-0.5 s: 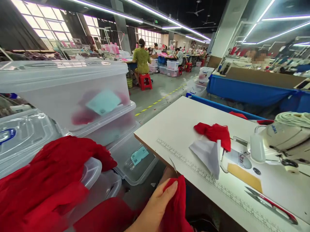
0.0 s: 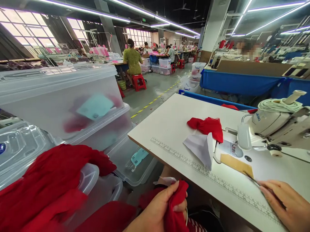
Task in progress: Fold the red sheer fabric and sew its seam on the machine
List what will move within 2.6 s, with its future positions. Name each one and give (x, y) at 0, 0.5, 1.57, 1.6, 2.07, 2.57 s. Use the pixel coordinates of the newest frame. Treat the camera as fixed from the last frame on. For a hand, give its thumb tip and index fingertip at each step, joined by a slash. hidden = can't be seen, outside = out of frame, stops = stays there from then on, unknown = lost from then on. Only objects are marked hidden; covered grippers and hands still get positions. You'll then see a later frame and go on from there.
white fabric piece: (201, 148) (201, 148) (201, 148) (201, 148) (201, 148) (180, 152)
red fabric strip with white tag: (176, 206) (185, 213) (185, 186) (185, 184) (202, 154) (170, 166)
thread snips: (262, 187) (213, 200) (209, 180) (210, 180) (258, 171) (220, 151)
left hand: (182, 181)/(186, 197) (192, 203)/(192, 189) (192, 168)/(192, 167) (191, 167)/(192, 167) (202, 154)/(197, 156) (177, 160)/(177, 167)
right hand: (260, 189)/(257, 187) (213, 204)/(200, 206) (213, 188)/(200, 178) (215, 189)/(203, 179) (234, 169)/(231, 172) (205, 146)/(211, 158)

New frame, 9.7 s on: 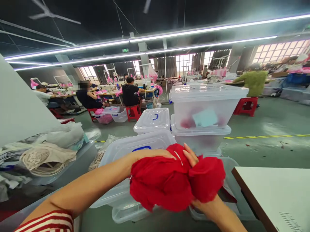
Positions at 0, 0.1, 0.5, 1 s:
bundle of red sheer fabric: (174, 180) (178, 175) (213, 154) (224, 162)
right hand: (177, 184)/(183, 152) (177, 175)/(183, 147) unknown

